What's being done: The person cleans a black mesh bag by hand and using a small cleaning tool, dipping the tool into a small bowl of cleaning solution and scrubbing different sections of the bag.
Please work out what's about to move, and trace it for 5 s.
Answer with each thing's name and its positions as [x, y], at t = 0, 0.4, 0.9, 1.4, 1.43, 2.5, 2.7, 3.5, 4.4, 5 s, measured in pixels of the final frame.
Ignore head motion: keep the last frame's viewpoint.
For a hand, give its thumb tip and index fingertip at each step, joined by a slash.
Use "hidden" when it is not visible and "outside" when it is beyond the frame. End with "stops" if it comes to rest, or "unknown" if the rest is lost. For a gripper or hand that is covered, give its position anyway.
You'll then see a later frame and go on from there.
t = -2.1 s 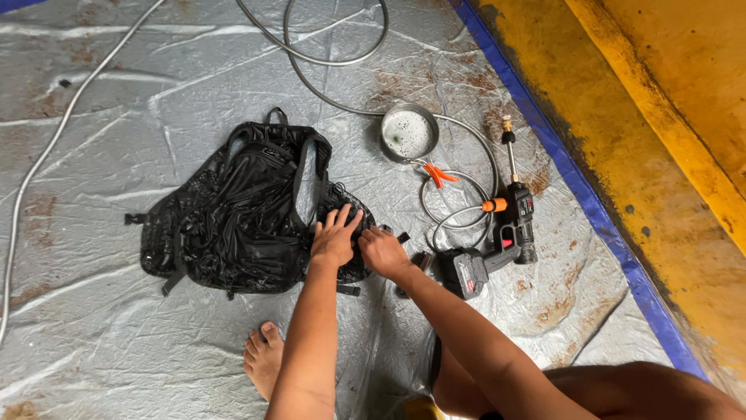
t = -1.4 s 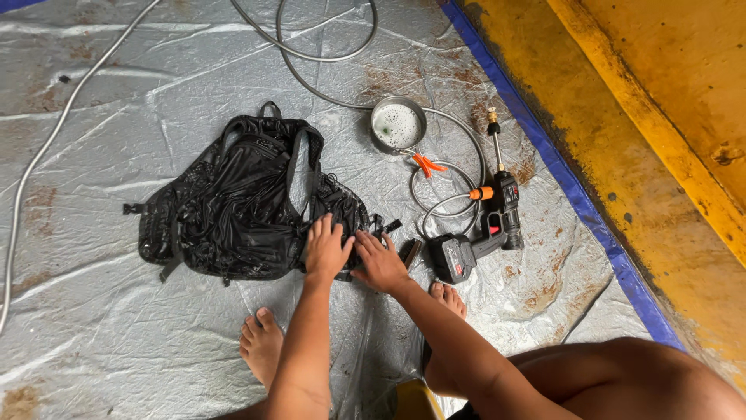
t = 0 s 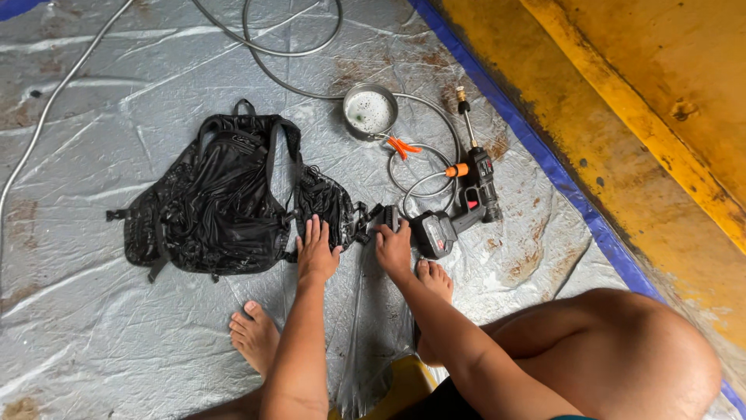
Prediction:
small dark scrub brush: [390, 219] [390, 211] [377, 191] [372, 146] [376, 144] [384, 174] [348, 214] [364, 117] [325, 212] [337, 214]
left hand: [340, 247]/[325, 223] [339, 242]/[323, 216] [354, 256]/[355, 245] [361, 254]/[359, 246] [361, 253]/[360, 246] [350, 236]/[348, 221] [347, 247]/[338, 222] [347, 220]/[336, 197] [313, 266]/[315, 254] [317, 255]/[305, 262]
right hand: [378, 233]/[375, 227] [368, 228]/[375, 228] [359, 215]/[371, 209] [371, 165]/[374, 166] [375, 165]/[377, 166] [379, 193]/[370, 186] [363, 227]/[341, 201] [367, 133]/[367, 117] [333, 230]/[328, 210] [343, 233]/[341, 212]

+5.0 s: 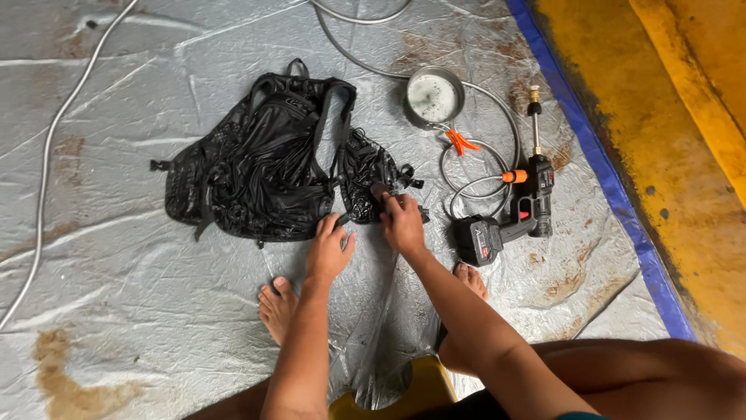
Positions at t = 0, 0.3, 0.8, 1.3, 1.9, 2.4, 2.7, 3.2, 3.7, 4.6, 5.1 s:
small dark scrub brush: [381, 195] [374, 206] [367, 208] [375, 209] [370, 178] [362, 200] [360, 200] [359, 186] [361, 194] [360, 186] [375, 210]
left hand: [354, 235]/[341, 240] [346, 230]/[343, 220] [346, 229]/[346, 219] [348, 229]/[346, 219] [390, 228]/[373, 204] [390, 233]/[390, 217] [389, 245]/[389, 218] [388, 252]/[388, 219] [388, 252]/[390, 221] [372, 238]/[372, 220] [346, 224]/[351, 215]
right hand: [383, 216]/[384, 194] [375, 224]/[378, 206] [373, 228]/[368, 208] [380, 228]/[375, 211] [380, 198]/[372, 175] [372, 214]/[353, 209] [370, 210]/[352, 209] [369, 197]/[351, 192] [371, 206]/[349, 206] [369, 200]/[352, 187] [387, 216]/[370, 210]

